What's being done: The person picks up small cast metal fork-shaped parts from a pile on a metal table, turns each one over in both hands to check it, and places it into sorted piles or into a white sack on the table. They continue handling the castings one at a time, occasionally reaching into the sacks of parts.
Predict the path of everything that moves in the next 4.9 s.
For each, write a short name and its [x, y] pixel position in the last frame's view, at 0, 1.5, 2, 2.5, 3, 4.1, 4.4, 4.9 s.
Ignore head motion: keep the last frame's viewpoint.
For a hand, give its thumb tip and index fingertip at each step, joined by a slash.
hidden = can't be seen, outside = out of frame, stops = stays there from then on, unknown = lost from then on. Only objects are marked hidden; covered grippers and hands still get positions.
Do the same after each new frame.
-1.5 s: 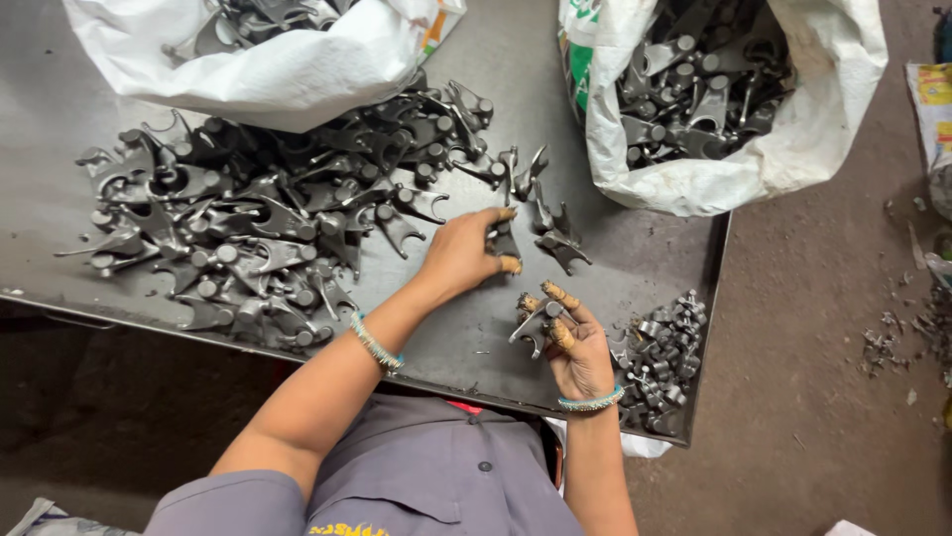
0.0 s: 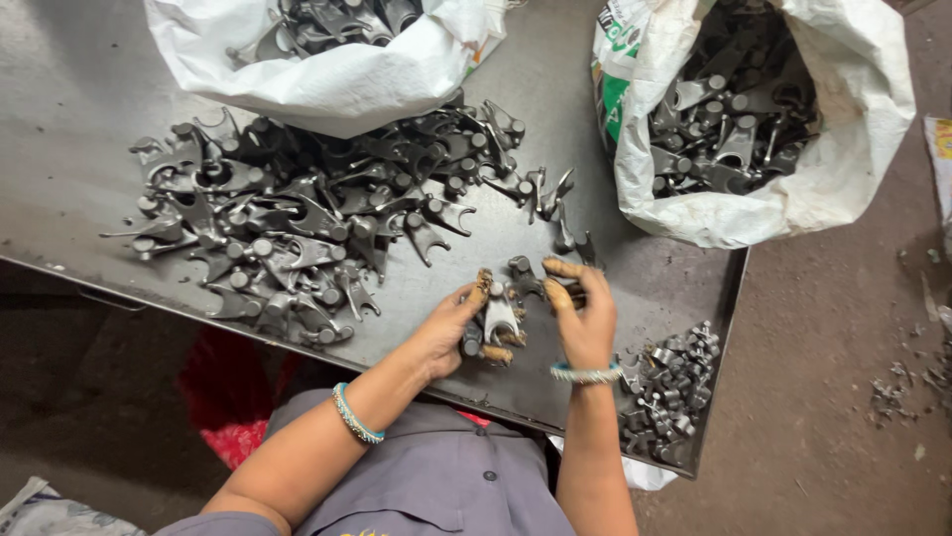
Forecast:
heap of metal fork castings: [312, 208] [312, 208] [312, 208] [312, 208] [312, 208] [408, 211] [471, 212] [497, 196]
dark metal fork casting: [473, 337] [540, 362] [548, 363] hidden hidden hidden hidden hidden
grey metal fork casting: [525, 278] [583, 332] [593, 336] [884, 69] hidden hidden hidden hidden
grey metal fork casting: [580, 247] [656, 266] [698, 313] [735, 434] stops
left hand: [488, 283]/[506, 281] [564, 309]/[581, 303] [570, 309]/[591, 301] outside [507, 352]/[500, 294] [339, 324]/[310, 209] [475, 352]/[423, 243] [451, 362]/[453, 318]
right hand: [550, 287]/[554, 267] [636, 279]/[680, 245] [718, 320]/[696, 314] outside [680, 201]/[699, 175] [406, 372]/[368, 340] [546, 347]/[509, 339] [616, 369]/[644, 339]

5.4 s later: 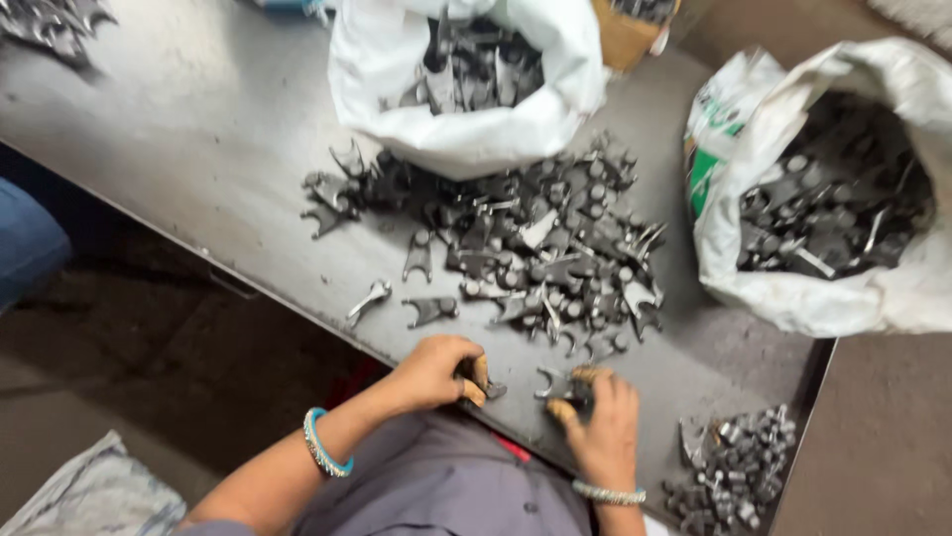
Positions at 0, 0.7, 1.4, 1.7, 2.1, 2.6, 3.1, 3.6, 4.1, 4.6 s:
grey metal fork casting: [564, 389] [563, 374] [568, 393] [594, 390] [531, 384] [508, 372] [524, 376] [515, 382] [531, 382] hidden
grey metal fork casting: [602, 345] [602, 345] [602, 345] [602, 345] [602, 345] [596, 387] [622, 388] [537, 368] [552, 368] hidden
grey metal fork casting: hidden hidden hidden hidden hidden hidden [599, 311] [598, 313] [626, 370] [529, 381]
left hand: [479, 400]/[476, 381] outside [544, 350]/[550, 328] [541, 359]/[553, 353] [529, 340]/[557, 368] [509, 331]/[535, 356] [532, 336]/[561, 352] [526, 338]/[549, 350] [543, 340]/[573, 345] [522, 342]/[545, 356]
right hand: [555, 404]/[582, 378] [557, 386]/[574, 357] [568, 415]/[595, 402] [615, 403]/[600, 396] [605, 373]/[618, 358] [596, 402]/[621, 386] [638, 405]/[625, 390] [603, 324]/[601, 298] [636, 381]/[648, 352] [585, 357]/[602, 333]

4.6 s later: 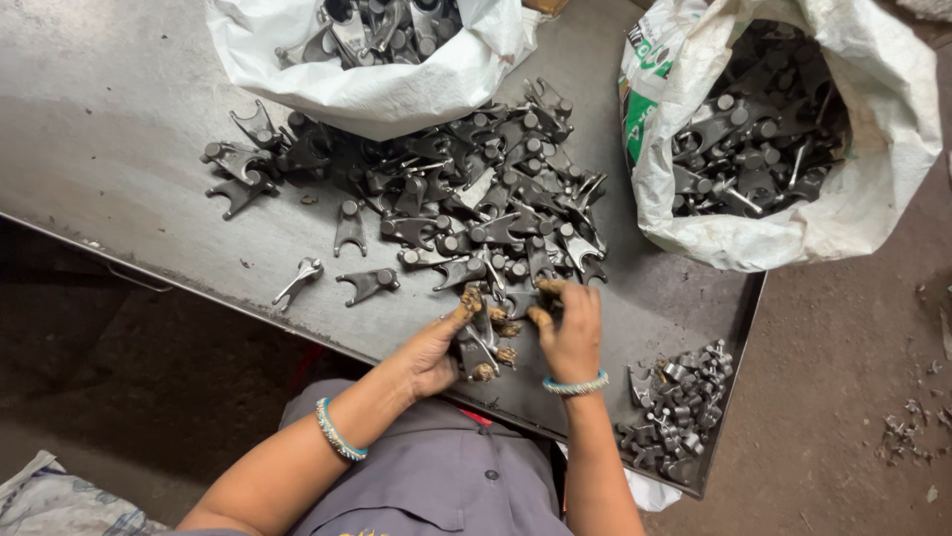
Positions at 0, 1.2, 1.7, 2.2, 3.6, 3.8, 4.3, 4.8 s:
dark metal fork casting: [527, 302] [556, 350] [811, 478] hidden hidden hidden hidden hidden
grey metal fork casting: [461, 271] [461, 271] [451, 277] [442, 283] [441, 298] [447, 294] [462, 301] [434, 324]
grey metal fork casting: hidden hidden hidden hidden [523, 289] [530, 312] [570, 322] [458, 304]
right hand: [533, 313]/[547, 287] [566, 370]/[601, 343] [800, 470]/[829, 477] [802, 425]/[824, 425] [510, 303]/[528, 277] [528, 331]/[546, 325] [585, 329]/[574, 317] [523, 283]/[528, 271]

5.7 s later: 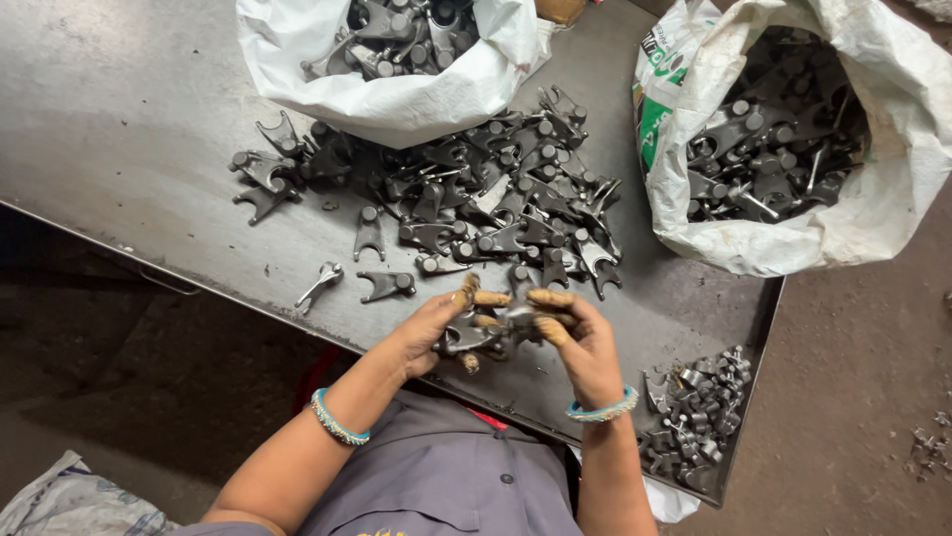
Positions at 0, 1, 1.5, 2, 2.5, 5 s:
grey metal fork casting: [470, 337] [461, 346] [422, 318] [476, 350] [472, 346] hidden
grey metal fork casting: [516, 317] [480, 325] [436, 302] hidden hidden hidden
grey metal fork casting: [553, 268] [553, 268] [517, 311] [535, 321] [499, 315] hidden
left hand: [468, 289]/[500, 303] [453, 296]/[493, 304] [412, 273]/[441, 270] [480, 311]/[492, 308] [487, 311]/[495, 297] [346, 312]/[337, 245]
right hand: [540, 320]/[542, 295] [522, 310]/[530, 289] [520, 331]/[538, 301] [571, 329]/[544, 319] [528, 304]/[511, 308] [799, 508]/[804, 533]

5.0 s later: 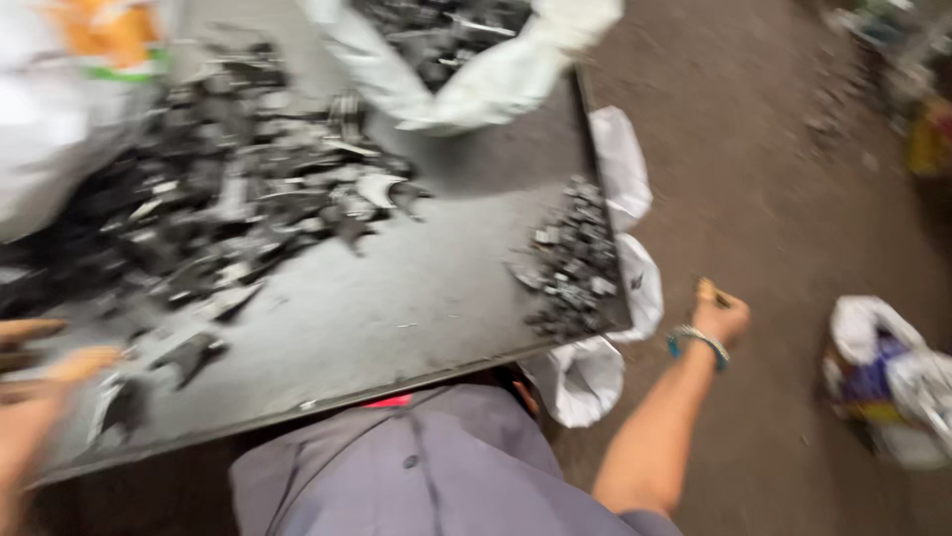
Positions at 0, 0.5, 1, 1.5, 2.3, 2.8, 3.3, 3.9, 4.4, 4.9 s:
dark metal fork casting: [189, 357] [212, 326] [319, 281] [314, 321] [319, 334] hidden hidden hidden hidden hidden
grey metal fork casting: [348, 226] [352, 218] [384, 230] [342, 291] hidden hidden hidden hidden hidden hidden
grey metal fork casting: hidden hidden hidden hidden [371, 283] [238, 300] [307, 308] hidden hidden hidden
grey metal fork casting: hidden hidden hidden hidden hidden [313, 283] [434, 262] [288, 329] [321, 350] [339, 345]
grey metal fork casting: hidden hidden hidden hidden hidden hidden [335, 258] [340, 273] [412, 265] [425, 261]
left hand: [159, 401]/[92, 346] [242, 345]/[190, 297] [339, 297]/[313, 268] [293, 281]/[327, 277] [298, 281]/[342, 274] [273, 290]/[247, 244] [338, 312]/[324, 260] [265, 297]/[305, 277] [317, 323]/[321, 270] [320, 305]/[354, 273]
right hand: [705, 265]/[720, 280] [369, 240]/[375, 185] [381, 255]/[393, 211] [370, 285]/[364, 244] [393, 279]/[385, 263] [336, 294]/[328, 271] [453, 262]/[434, 251] [341, 292]/[331, 255] [419, 282]/[432, 260] [457, 252]/[440, 252]

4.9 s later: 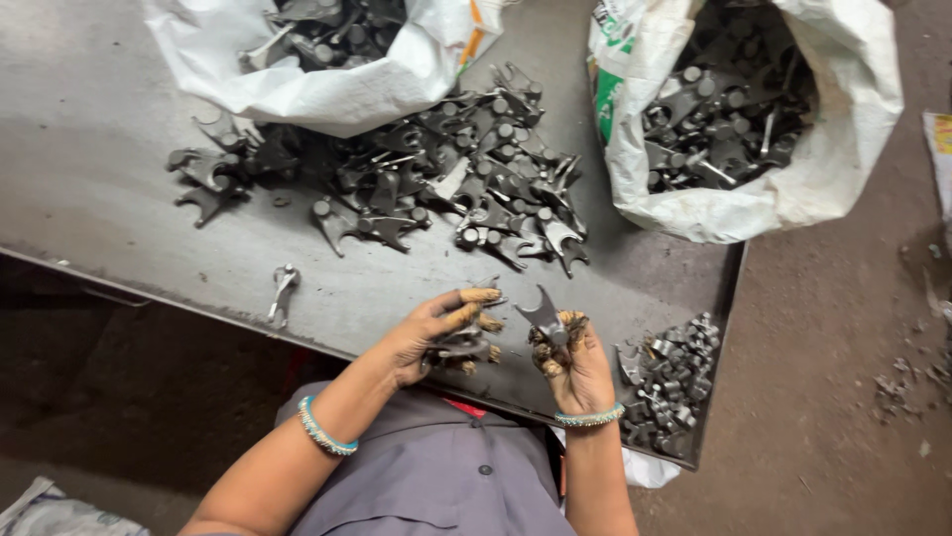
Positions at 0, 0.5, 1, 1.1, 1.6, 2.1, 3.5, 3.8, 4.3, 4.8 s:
grey metal fork casting: [455, 345] [397, 315] [445, 336] [442, 334] [357, 211] hidden hidden hidden hidden hidden
grey metal fork casting: [544, 317] [381, 289] hidden hidden hidden hidden hidden hidden hidden hidden
dark metal fork casting: hidden [473, 297] [469, 304] [472, 310] [399, 176] hidden hidden hidden hidden hidden
dark metal fork casting: hidden hidden hidden [503, 241] [506, 296] [510, 300] [425, 290] [395, 254] hidden hidden
grey metal fork casting: hidden hidden hidden hidden [472, 234] [472, 234] [472, 234] [473, 240] [496, 318] [495, 327]
left hand: [467, 307]/[494, 295] [369, 270]/[408, 273] [431, 272]/[483, 278] [430, 271]/[483, 280] [295, 152]/[367, 135] [370, 16]/outside [409, 251]/[449, 260] [416, 267]/[408, 221] [451, 299]/[472, 254] [465, 312]/[481, 269]
right hand: [577, 325]/[559, 317] [472, 311]/[474, 279] [503, 293]/[502, 269] [508, 262]/[511, 237] [496, 317]/[510, 281] [496, 308]/[510, 280] [481, 291]/[491, 258] [459, 258]/[478, 231] [520, 317]/[520, 306] [508, 323]/[514, 312]

